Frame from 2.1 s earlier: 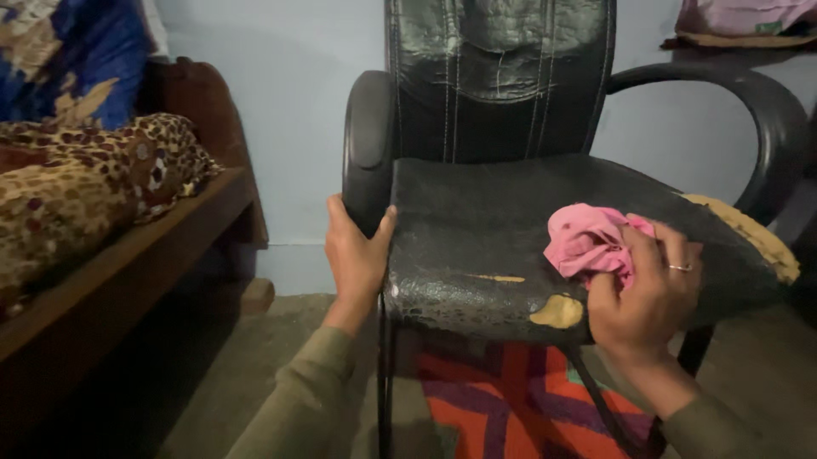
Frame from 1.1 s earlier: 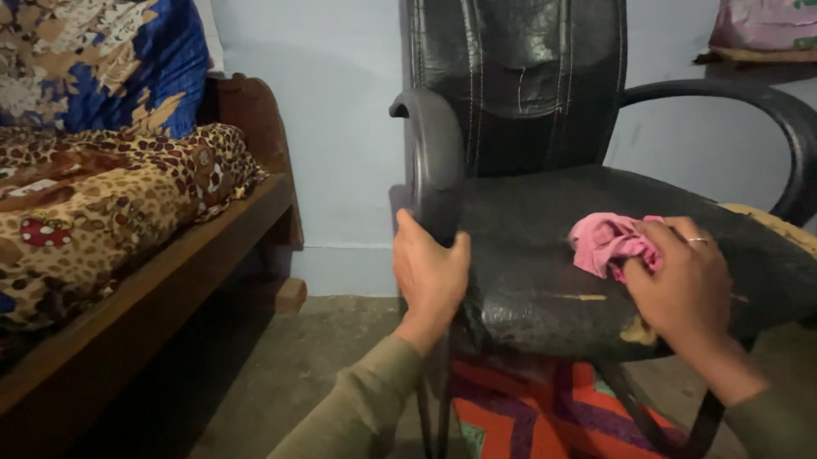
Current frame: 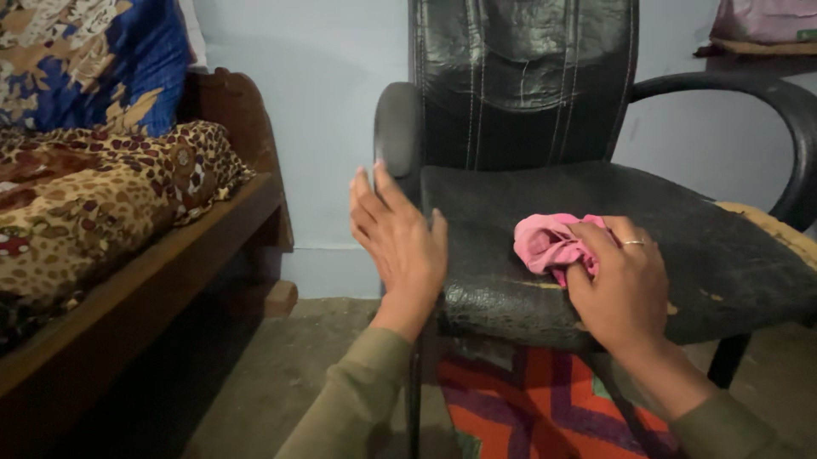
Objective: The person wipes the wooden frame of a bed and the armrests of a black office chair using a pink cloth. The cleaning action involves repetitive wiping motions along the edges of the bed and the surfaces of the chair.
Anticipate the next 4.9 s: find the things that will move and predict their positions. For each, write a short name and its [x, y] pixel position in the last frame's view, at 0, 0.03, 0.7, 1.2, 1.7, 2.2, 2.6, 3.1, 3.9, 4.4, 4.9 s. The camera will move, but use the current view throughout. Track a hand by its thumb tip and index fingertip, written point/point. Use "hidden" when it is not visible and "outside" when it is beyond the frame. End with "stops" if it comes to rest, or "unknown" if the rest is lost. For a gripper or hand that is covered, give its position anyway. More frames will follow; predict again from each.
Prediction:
pink cloth: [555, 245] [558, 245] [671, 224] [633, 233] [528, 235] [461, 242] [411, 238] [430, 236] [771, 191] [773, 194] [784, 197]
left hand: [440, 216]/[383, 174] [449, 217]/[394, 172] [500, 266]/[492, 264] [415, 203]/[376, 179] [446, 211]/[399, 200] [440, 207]/[403, 185] [411, 201]/[386, 175] [419, 207]/[395, 198] [417, 200]/[367, 171] [408, 200]/[361, 167] [406, 193]/[356, 163]
right hand: [577, 260]/[575, 226] [582, 260]/[579, 226] [699, 239]/[717, 208] [654, 248]/[664, 215] [547, 246]/[545, 210] [468, 262]/[473, 211] [422, 261]/[424, 208] [449, 253]/[432, 202] [775, 206]/outside [761, 201]/[782, 179] [771, 207]/[796, 179]

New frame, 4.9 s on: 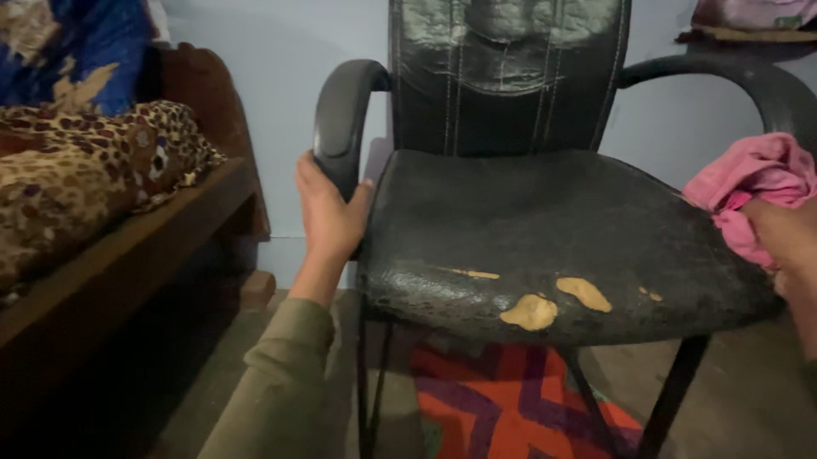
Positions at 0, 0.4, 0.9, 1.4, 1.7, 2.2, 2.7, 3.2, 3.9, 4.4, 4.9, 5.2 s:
pink cloth: [749, 189] [513, 246] [516, 237] [461, 230] [430, 224] [371, 214] [572, 194] [743, 197] [544, 245] [603, 212] [453, 207] [494, 192]
left hand: [365, 180]/[311, 149] [368, 179]/[326, 175] [368, 187]/[326, 187] [352, 173]/[294, 161] [360, 191]/[295, 153] [352, 182]/[295, 141] [506, 231]/[474, 210] [564, 350]/[583, 258] [483, 229]/[469, 198] [433, 215]/[415, 191] [427, 205]/[418, 196] [423, 208]/[418, 207]
right hand: [736, 200]/[762, 171] [543, 274]/[532, 222] [536, 257]/[534, 215] [482, 249]/[474, 202] [449, 241]/[440, 195] [393, 237]/[381, 191] [605, 205]/[617, 168] [753, 203]/[778, 196] [559, 272]/[565, 214] [593, 223]/[625, 187] [451, 226]/[452, 210] [500, 202]/[507, 195]

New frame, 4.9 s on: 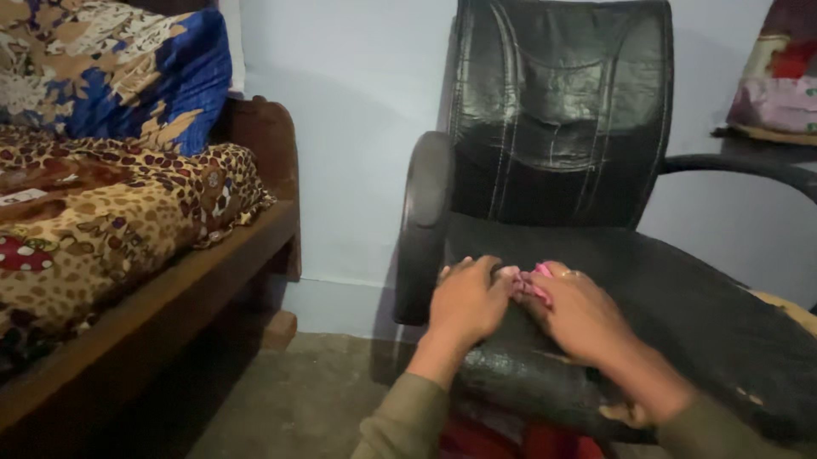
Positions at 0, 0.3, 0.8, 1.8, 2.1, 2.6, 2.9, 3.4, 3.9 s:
pink cloth: [530, 280] [555, 265] [645, 291] [689, 320] [739, 303] [555, 300] [532, 291] [470, 276] hidden
left hand: [511, 277]/[496, 266] [506, 280]/[497, 277] [501, 278]/[491, 280] [525, 294]/[509, 290] [558, 308]/[547, 309] [532, 279]/[533, 268] [466, 238]/[456, 195] [453, 225]/[407, 198] [450, 224]/[414, 215]
right hand: [529, 300]/[527, 283] [562, 276]/[567, 270] [648, 301]/[668, 293] [685, 335]/[697, 314] [729, 319]/[740, 314] [535, 333]/[552, 321] [531, 310]/[540, 292] [469, 296]/[475, 278] [463, 262]/[468, 260]

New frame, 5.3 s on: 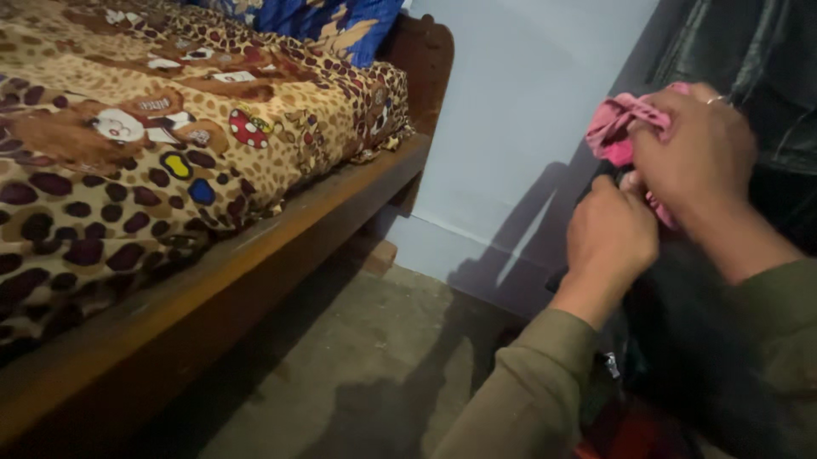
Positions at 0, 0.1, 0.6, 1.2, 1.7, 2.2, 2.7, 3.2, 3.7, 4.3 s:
pink cloth: [629, 128] [628, 131] [640, 145] [650, 101] [646, 158] [643, 157] [460, 141] [317, 226] [302, 220] [339, 197]
left hand: [630, 185]/[610, 196] [631, 186]/[611, 198] [645, 193]/[625, 200] [632, 189]/[617, 199] [649, 219]/[618, 198] [643, 169]/[618, 184] [429, 150]/[430, 145] [277, 224]/[267, 220] [294, 208]/[294, 228] [295, 204]/[297, 208]
right hand: [636, 124]/[647, 113] [637, 135]/[650, 120] [652, 155]/[661, 130] [661, 98]/[674, 102] [643, 185]/[662, 162] [644, 168]/[657, 147] [449, 166]/[459, 159] [307, 240]/[336, 215] [284, 234]/[293, 212] [339, 201]/[366, 194]

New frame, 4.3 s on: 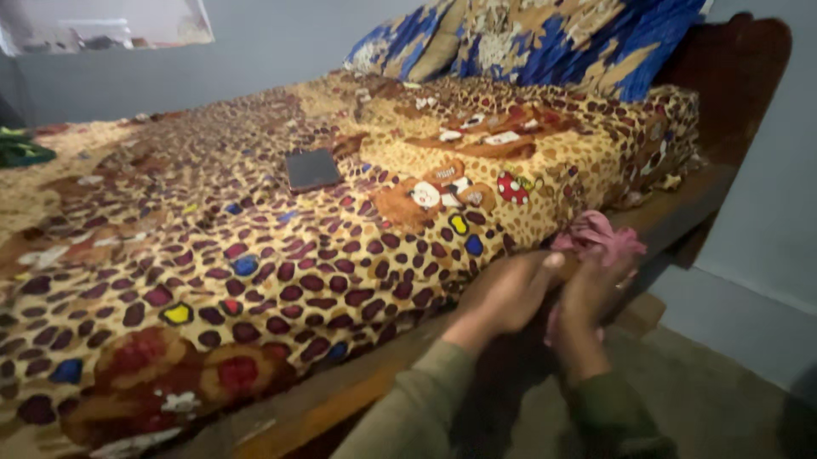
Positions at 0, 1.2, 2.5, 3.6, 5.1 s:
pink cloth: [596, 245] [603, 262] [589, 287] [582, 269] [600, 274]
left hand: [557, 259]/[555, 260] [556, 263]/[549, 270] [555, 265]/[546, 270] [549, 256]/[541, 267] [607, 318]/[601, 246]
right hand: [595, 250]/[630, 244] [578, 278]/[603, 284] [556, 291]/[567, 287] [560, 282]/[576, 281] [626, 258]/[612, 241]

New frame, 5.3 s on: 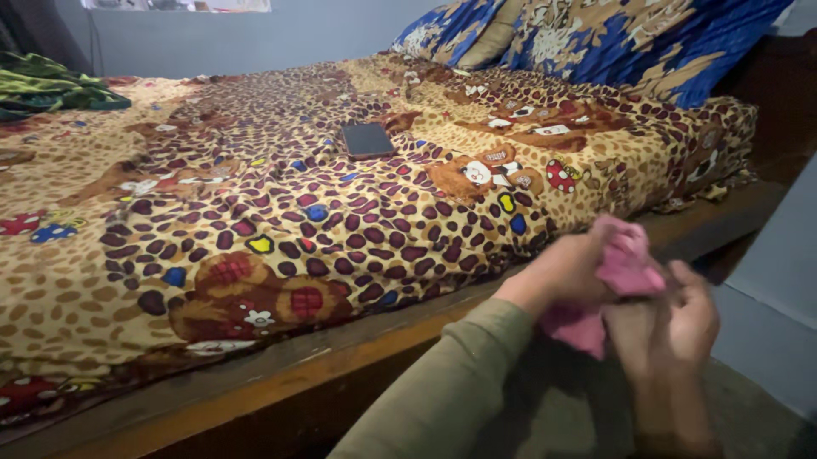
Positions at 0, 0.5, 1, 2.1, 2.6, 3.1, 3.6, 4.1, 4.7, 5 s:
pink cloth: [619, 270] [617, 287] [610, 286] [379, 351] [255, 347] [449, 289] [308, 337] [469, 295] [346, 340] [471, 303]
left hand: [626, 290]/[624, 230] [619, 256]/[584, 250] [595, 261]/[583, 275] [246, 406]/[257, 358] [239, 450]/[268, 350] [261, 427]/[283, 329] outside/[280, 331] outside/[289, 332] outside/[284, 339] outside/[284, 333]
right hand: [668, 264]/[631, 231] [601, 294]/[639, 277] [570, 300]/[618, 294] [331, 351]/[379, 300] [212, 421]/[229, 364] [442, 307]/[464, 299] [290, 417]/[297, 365] [432, 345]/[484, 308] [365, 411]/[329, 368] [436, 347]/[482, 298]

